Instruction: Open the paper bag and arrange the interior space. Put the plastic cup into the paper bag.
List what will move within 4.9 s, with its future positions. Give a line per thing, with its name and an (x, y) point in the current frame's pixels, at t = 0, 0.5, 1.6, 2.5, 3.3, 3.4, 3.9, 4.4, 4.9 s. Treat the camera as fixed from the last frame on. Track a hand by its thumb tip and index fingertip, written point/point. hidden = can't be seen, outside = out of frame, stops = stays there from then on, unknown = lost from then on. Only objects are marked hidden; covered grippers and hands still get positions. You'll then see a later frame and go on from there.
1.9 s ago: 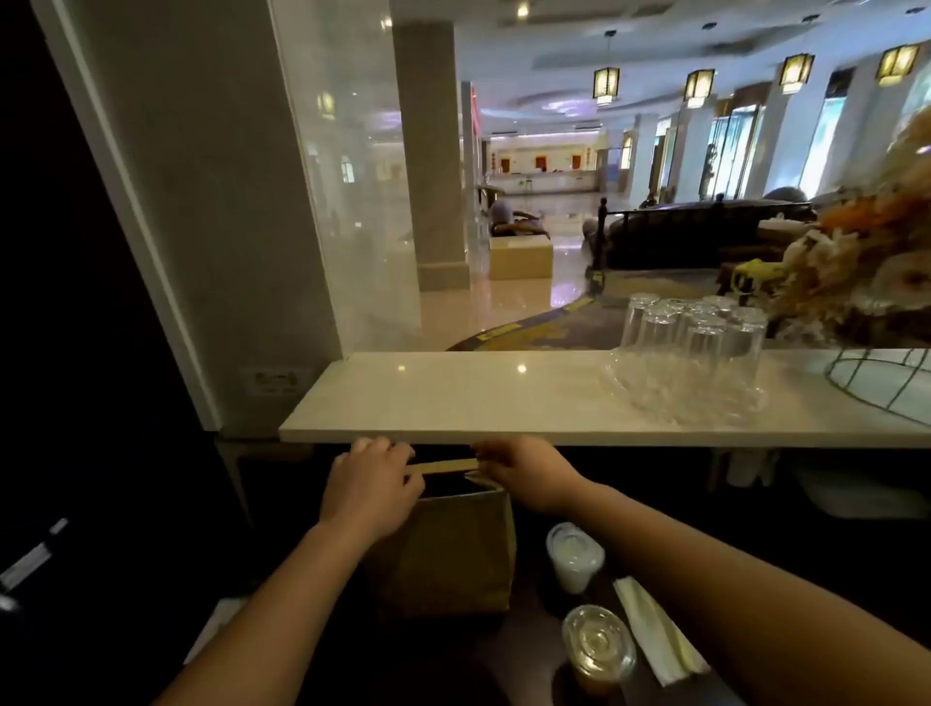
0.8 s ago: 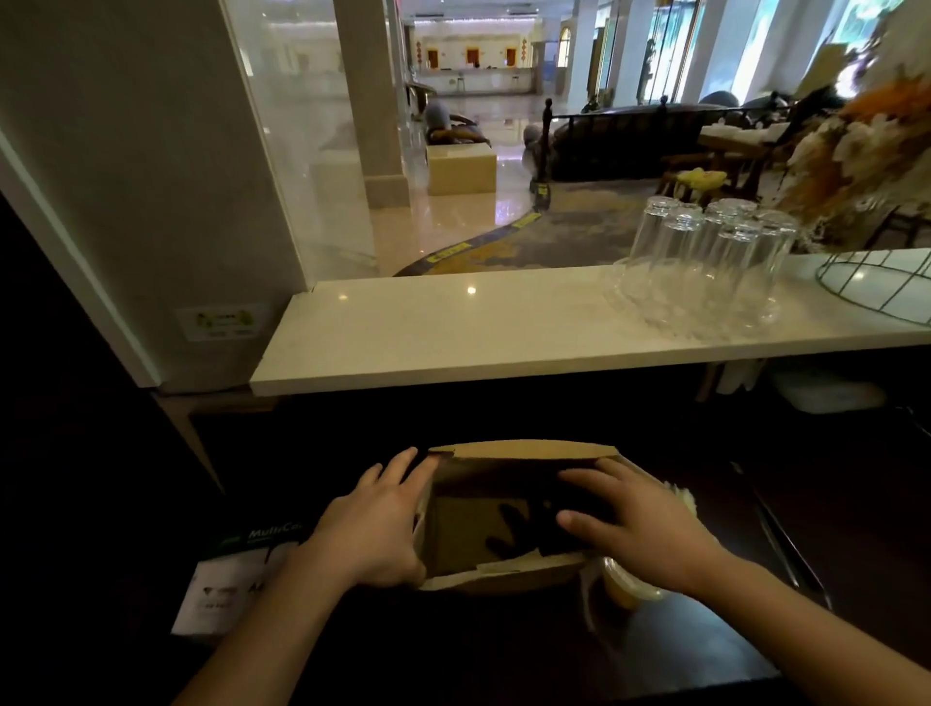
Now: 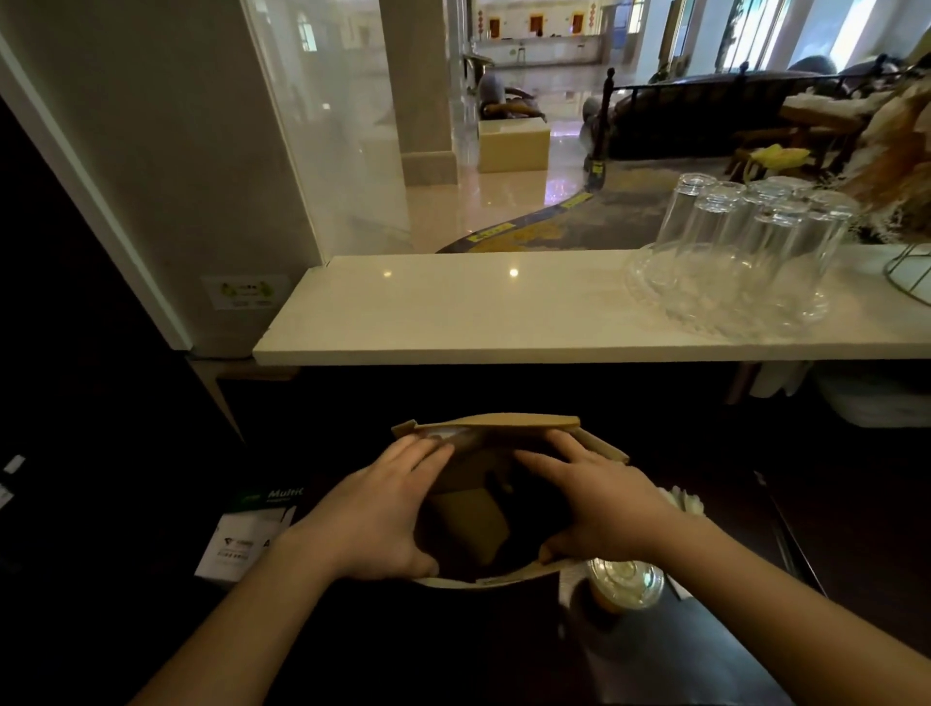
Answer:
brown paper bag: (495, 504) (485, 497) (485, 500) (486, 507) (491, 523) (492, 522) (493, 523) (492, 510) (498, 507)
lidded plastic cup of amber drink: (623, 584) (623, 584) (598, 446) (470, 518) (449, 546) (448, 546) (450, 546) (509, 569) (509, 569)
left hand: (442, 566)/(453, 434) (449, 568)/(449, 439) (468, 578)/(459, 442) (471, 585)/(459, 444) (467, 590)/(457, 447) (469, 589)/(460, 448) (467, 593)/(461, 450) (477, 598)/(466, 449) (478, 595)/(472, 449)
right hand: (537, 546)/(511, 439) (606, 523)/(610, 480) (585, 494)/(580, 370) (477, 556)/(461, 459) (454, 586)/(437, 492) (454, 583)/(438, 495) (447, 562)/(439, 480) (524, 441)/(527, 443) (572, 495)/(593, 432)

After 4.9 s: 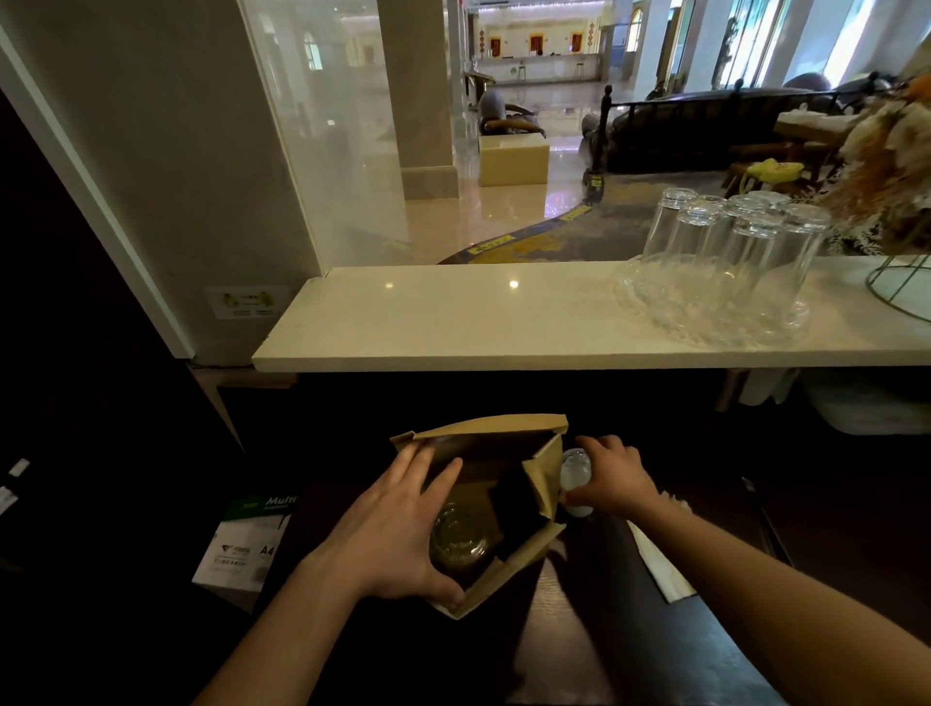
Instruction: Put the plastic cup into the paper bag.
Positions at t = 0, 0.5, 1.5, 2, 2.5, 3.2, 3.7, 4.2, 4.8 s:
brown paper bag: (484, 507) (484, 510) (480, 519) (487, 513) (519, 512) (518, 511) (532, 512) stops
lidded plastic cup of white drink: (577, 479) (579, 479) (537, 457) (509, 507) (554, 509) (521, 506) (520, 511) stops
left hand: (464, 591)/(460, 450) (463, 595)/(460, 451) (467, 595)/(462, 451) (475, 589)/(468, 448) (509, 582)/(495, 438) (507, 586)/(491, 441) (526, 587)/(501, 439) (526, 574)/(497, 432) (520, 578)/(493, 434)
right hand: (560, 499)/(582, 438) (561, 498)/(584, 438) (520, 494)/(526, 395) (509, 545)/(483, 460) (548, 547)/(538, 458) (521, 535)/(520, 475) (519, 541)/(518, 474) (516, 538)/(513, 468) (525, 533)/(511, 474)

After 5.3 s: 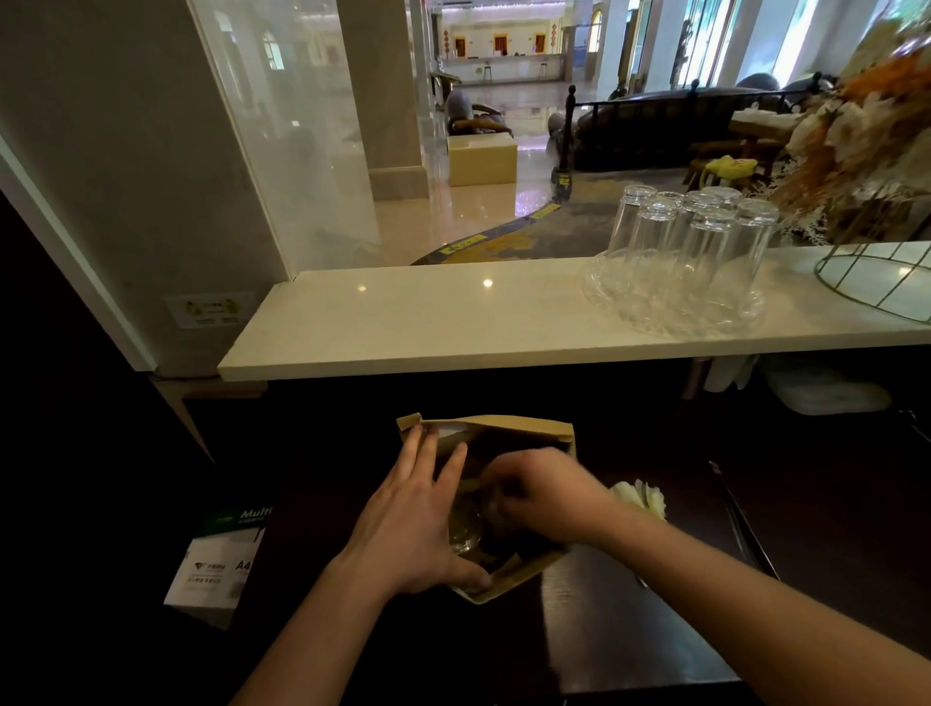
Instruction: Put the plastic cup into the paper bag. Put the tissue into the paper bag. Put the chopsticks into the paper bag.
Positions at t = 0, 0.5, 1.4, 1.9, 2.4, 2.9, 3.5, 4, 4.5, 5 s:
pale folded tissue: (639, 505) (643, 530) (641, 515) (628, 432) (563, 459) (484, 521) (477, 519) (476, 518) (484, 512) (484, 512)
left hand: (491, 576)/(463, 434) (494, 571)/(461, 430) (495, 575)/(461, 431) (495, 568)/(456, 432) (487, 576)/(449, 437) (484, 583)/(445, 440) (485, 591)/(448, 444) (484, 589)/(449, 443) (488, 579)/(448, 437) (498, 547)/(443, 434)
right hand: (495, 495)/(479, 476) (635, 506)/(643, 493) (642, 510)/(648, 515) (631, 427)/(639, 428) (562, 445)/(565, 436) (479, 492)/(468, 484) (492, 503)/(481, 477) (482, 510)/(477, 481) (529, 447)/(519, 434) (695, 494)/(697, 483)

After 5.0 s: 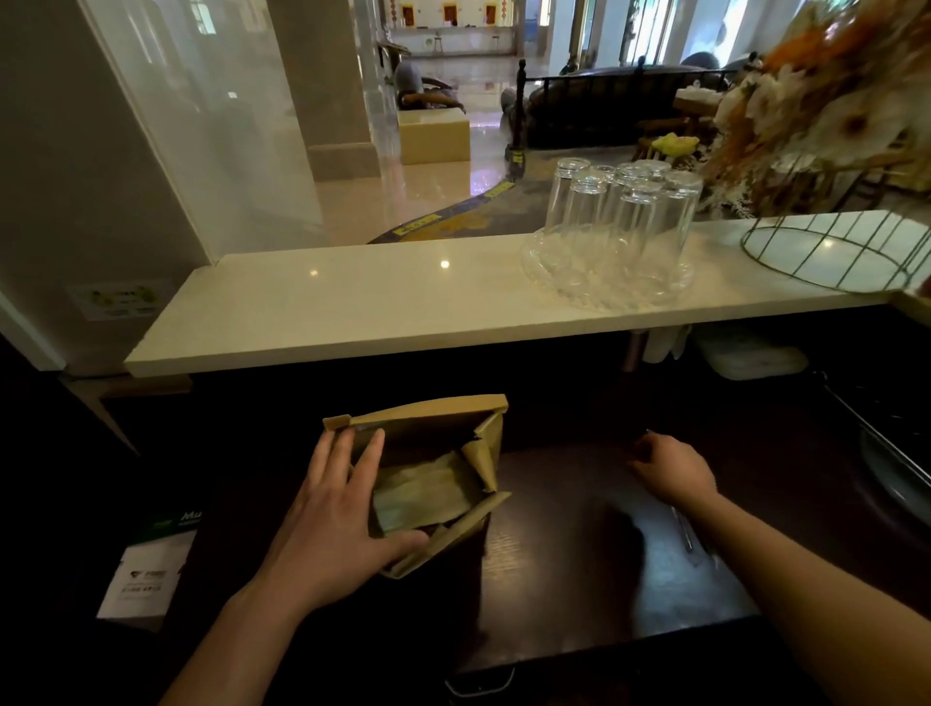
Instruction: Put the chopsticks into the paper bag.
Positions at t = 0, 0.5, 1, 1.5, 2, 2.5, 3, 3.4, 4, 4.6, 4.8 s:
wrapped black chopsticks: (687, 517) (688, 492) (678, 488) (660, 423) (605, 377) (478, 363) (391, 454) (403, 488) (406, 494) stops
left hand: (428, 532)/(372, 420) (436, 539)/(380, 423) (441, 542)/(385, 424) (440, 542)/(382, 423) (424, 549)/(377, 425) (416, 549)/(371, 421) (410, 544)/(359, 420) (408, 541)/(335, 416) (409, 544)/(349, 421) (410, 538)/(350, 422) (403, 522)/(346, 422)
right hand: (630, 462)/(633, 452) (672, 508)/(682, 499) (658, 502)/(669, 509) (633, 451)/(633, 442) (589, 376)/(590, 360) (490, 370)/(488, 356) (438, 455)/(427, 457) (448, 467)/(428, 459) (436, 471)/(422, 462) (424, 467)/(413, 460) (421, 471)/(410, 465)

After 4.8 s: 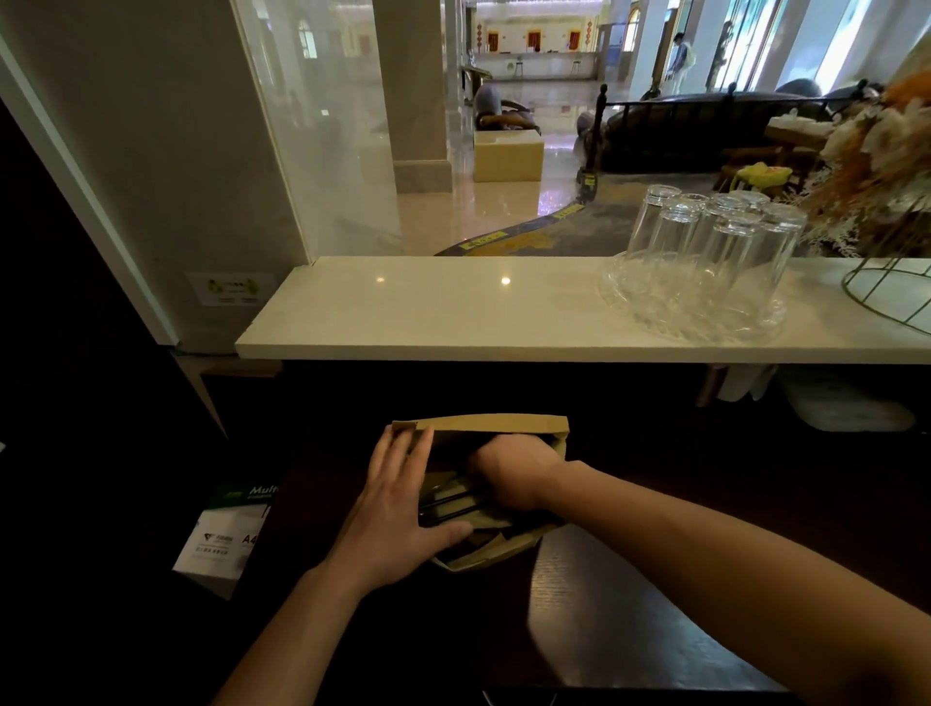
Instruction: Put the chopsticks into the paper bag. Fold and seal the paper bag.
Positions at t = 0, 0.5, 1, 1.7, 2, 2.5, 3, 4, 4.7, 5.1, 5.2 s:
left hand: (470, 522)/(426, 419) (450, 532)/(407, 439) (427, 529)/(404, 499) (408, 476)/(398, 467) (410, 468)/(377, 428) (411, 448)/(409, 437) (409, 452)/(407, 436) (411, 454)/(414, 437) (416, 444)/(421, 435) (424, 444)/(421, 411) (420, 426)/(421, 411)
right hand: (486, 477)/(475, 470) (579, 467)/(564, 452) (539, 553)/(544, 485) (540, 476)/(541, 471) (546, 473)/(559, 435) (548, 458)/(547, 447) (553, 468)/(554, 442) (567, 435)/(558, 418) (550, 437)/(544, 414) (553, 423)/(548, 413) (553, 425)/(547, 414)

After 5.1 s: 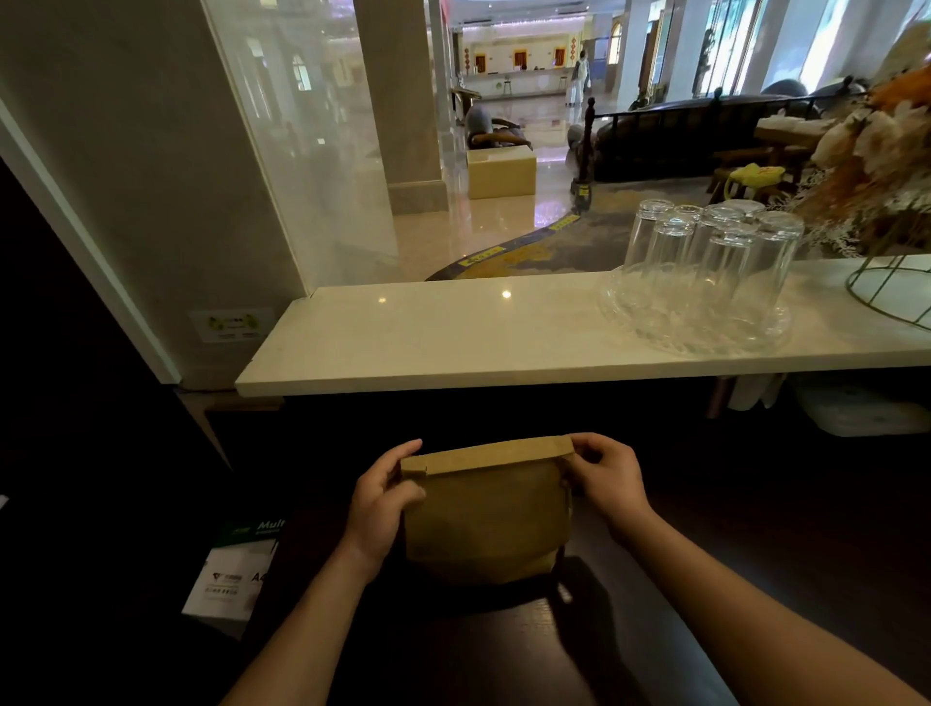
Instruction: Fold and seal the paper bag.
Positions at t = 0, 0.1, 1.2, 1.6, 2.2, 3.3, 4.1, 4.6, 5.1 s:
left hand: (428, 478)/(423, 444) (424, 460)/(424, 444) (475, 445)/(476, 444) (488, 460)/(489, 446) (467, 458)/(472, 458) (442, 459)/(445, 462) (469, 455)/(467, 452) (491, 441)/(482, 437) (436, 465)/(434, 467)
right hand: (559, 449)/(554, 439) (560, 451)/(553, 440) (548, 456)/(547, 443) (508, 453)/(503, 449) (489, 458)/(487, 458) (453, 463)/(454, 455) (592, 440)/(592, 438) (544, 438)/(540, 435) (536, 448)/(531, 442)

